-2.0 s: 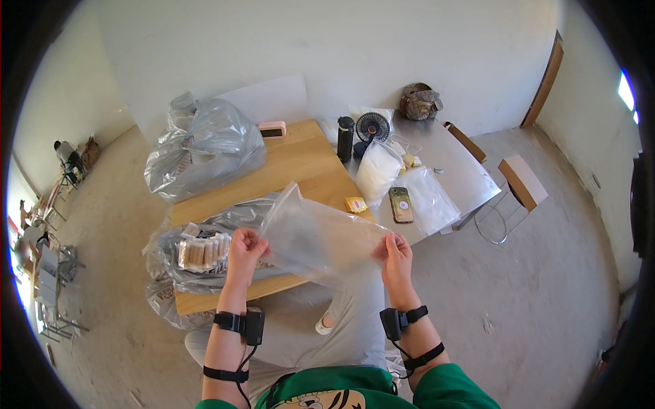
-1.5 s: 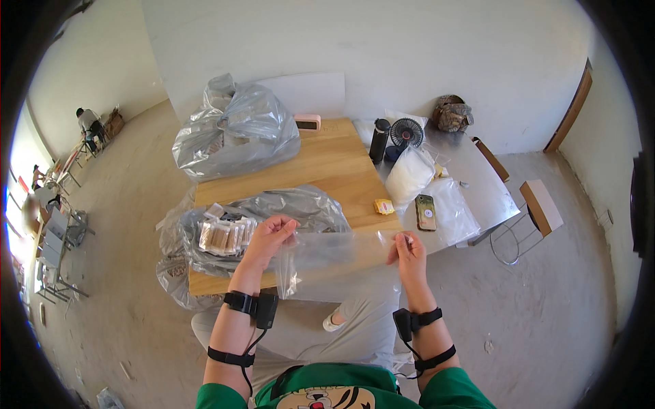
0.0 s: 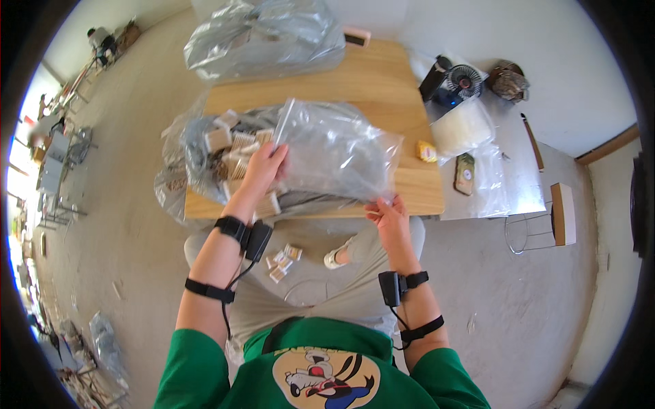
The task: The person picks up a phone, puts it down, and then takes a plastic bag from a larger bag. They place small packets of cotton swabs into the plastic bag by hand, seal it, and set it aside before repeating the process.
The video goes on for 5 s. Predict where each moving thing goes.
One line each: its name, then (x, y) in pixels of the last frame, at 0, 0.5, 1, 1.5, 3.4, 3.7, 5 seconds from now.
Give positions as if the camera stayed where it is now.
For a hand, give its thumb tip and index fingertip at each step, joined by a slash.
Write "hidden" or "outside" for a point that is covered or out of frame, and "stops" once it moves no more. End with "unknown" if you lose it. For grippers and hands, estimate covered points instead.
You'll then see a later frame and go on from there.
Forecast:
large clear zip bag: (336, 151) (364, 151) (432, 185) (478, 194) (447, 172) hidden hidden
left hand: (285, 146)/(287, 157) (293, 138)/(288, 152) (369, 153)/(357, 162) (458, 172)/(459, 161) (257, 250)/(257, 251) (280, 258)/(279, 262) (237, 211)/(234, 212)
right hand: (382, 198)/(382, 192) (406, 193)/(408, 194) (461, 206)/(455, 209) (498, 225)/(495, 226) (299, 253)/(296, 249) unknown

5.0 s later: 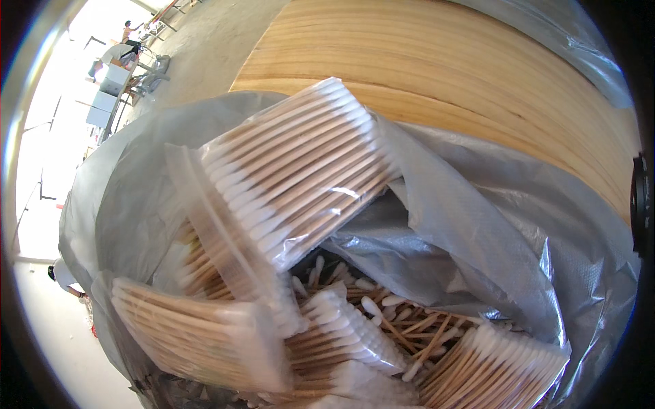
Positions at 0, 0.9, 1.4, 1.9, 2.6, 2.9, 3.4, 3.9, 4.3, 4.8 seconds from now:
bunch of cotton swab packets: hidden hidden hidden (387, 363) (391, 347) (383, 348) (406, 334) (411, 345) (396, 381) outside
small bunch of cotton swab packets: hidden hidden (343, 350) (360, 344) (353, 354) (353, 330) (374, 318) (381, 323) (386, 346) outside
left hand: (324, 235)/(320, 233) (328, 254)/(324, 251) (373, 336)/(370, 333) (355, 345)/(356, 345) (351, 341)/(354, 345) (354, 326)/(350, 328) (364, 317)/(358, 323) (375, 322)/(373, 327) (386, 348)/(373, 344) outside
right hand: (352, 255)/(357, 250) (349, 268)/(353, 264) (382, 341)/(387, 337) (395, 354)/(405, 346) (407, 353)/(412, 331) (402, 351)/(402, 339) (416, 341)/(422, 330) (410, 353)/(413, 344) (406, 370)/(408, 361) outside

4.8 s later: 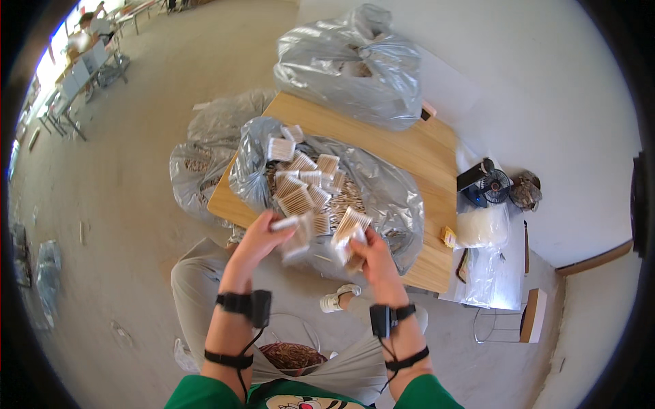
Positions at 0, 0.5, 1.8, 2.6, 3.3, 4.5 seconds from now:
bunch of cotton swab packets: (350, 235) (366, 186) stops
small bunch of cotton swab packets: (295, 235) (310, 194) hidden hidden (309, 197) hidden
small clear swab pouch: hidden hidden hidden hidden (294, 276) (361, 232)
left hand: (295, 234)/(286, 223) (313, 191)/(305, 178) (315, 234)/(314, 233) (304, 266)/(303, 266) (280, 282)/(276, 283) (357, 228)/(356, 234)
right hand: (350, 243)/(350, 230) (389, 210)/(397, 202) (331, 268)/(332, 264) (315, 291)/(316, 287) (330, 287)/(331, 285) (369, 240)/(372, 236)

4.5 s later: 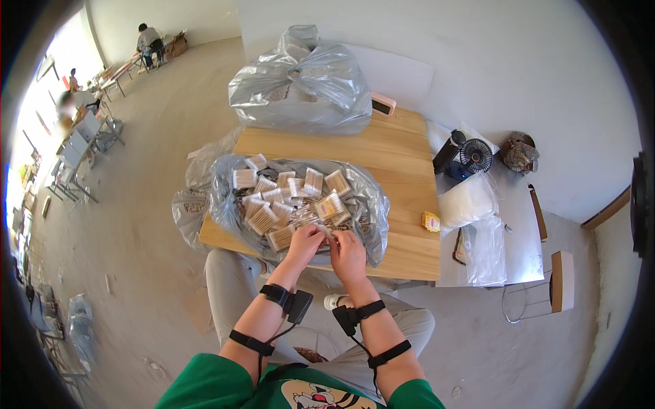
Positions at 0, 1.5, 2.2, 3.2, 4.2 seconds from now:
small clear swab pouch: (326, 234) (330, 218) (323, 218) stops
left hand: (325, 232)/(325, 237) (311, 217)/(307, 215) (318, 221)/(314, 217) (311, 206)/(313, 210) (315, 207)/(314, 211)
right hand: (335, 240)/(335, 236) (340, 226)/(340, 222) (329, 216)/(330, 216) (329, 211)/(328, 213) (327, 207)/(327, 209)

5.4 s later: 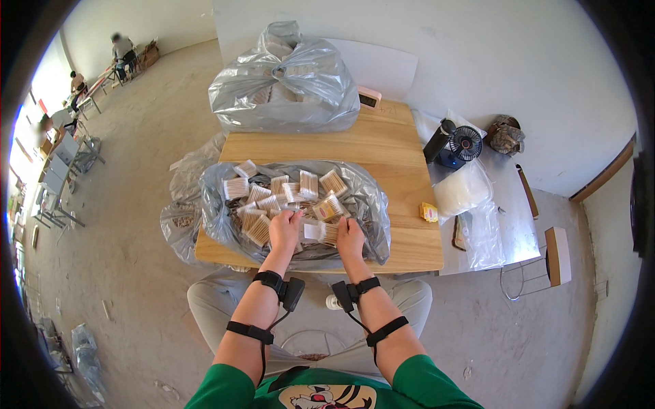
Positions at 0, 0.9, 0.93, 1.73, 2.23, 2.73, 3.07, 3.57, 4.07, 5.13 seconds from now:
small clear swab pouch: (318, 231) (300, 218) (298, 218) (272, 218) (334, 227) (401, 223) (400, 214) stops
small clear swab pouch: hidden hidden hidden (289, 246) (289, 246) (289, 246) (289, 246) (287, 242) (303, 242) (314, 249)
small yellow label: hidden (318, 222) (315, 223) (400, 223) (423, 244) (426, 245) stops
left hand: (302, 211)/(294, 220) (296, 197)/(287, 205) (293, 197)/(284, 205) (252, 201)/(257, 214) (321, 203)/(322, 214) (365, 209)/(363, 212) (288, 222)/(284, 220) (287, 253)/(283, 237) (303, 247)/(297, 241) (318, 249)/(313, 252)
right hand: (342, 218)/(344, 227) (309, 231)/(314, 214) (308, 232)/(312, 215) (406, 225)/(406, 223) (424, 240)/(425, 236) (411, 234)/(418, 226) (403, 226)/(409, 218) (399, 246)/(403, 238) (310, 243)/(313, 232) (322, 251)/(323, 240)

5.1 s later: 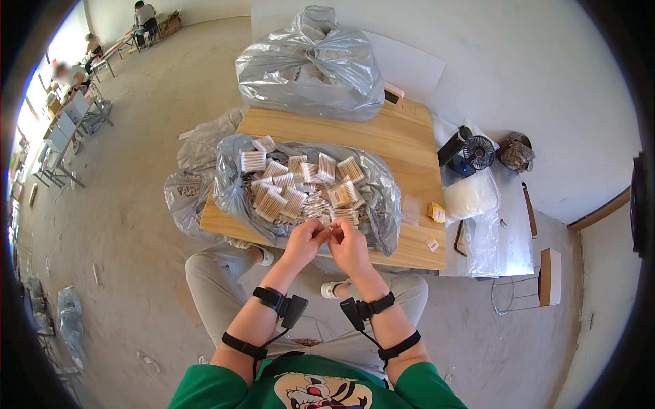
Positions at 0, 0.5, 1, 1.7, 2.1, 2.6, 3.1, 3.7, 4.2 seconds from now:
small clear swab pouch: (326, 231) (329, 227) (330, 216) (326, 208) (326, 202) (324, 218) (314, 211) (293, 204) (279, 206)
small yellow label: hidden hidden (326, 215) (325, 206) (325, 201) (324, 219) (315, 210) (305, 207) (317, 209)
left hand: (328, 232)/(322, 235) (326, 231)/(319, 233) (321, 219)/(306, 212) (323, 211)/(318, 208) (313, 198)/(307, 198) (319, 205)/(311, 210) (295, 198)/(289, 203) (280, 191)/(276, 193) (260, 192)/(255, 198)
right hand: (332, 235)/(335, 223) (340, 229)/(345, 217) (344, 225)/(342, 216) (332, 204)/(333, 205) (343, 201)/(339, 202) (340, 205)/(340, 212) (349, 198)/(350, 207) (320, 213)/(324, 199) (313, 210)/(316, 206)

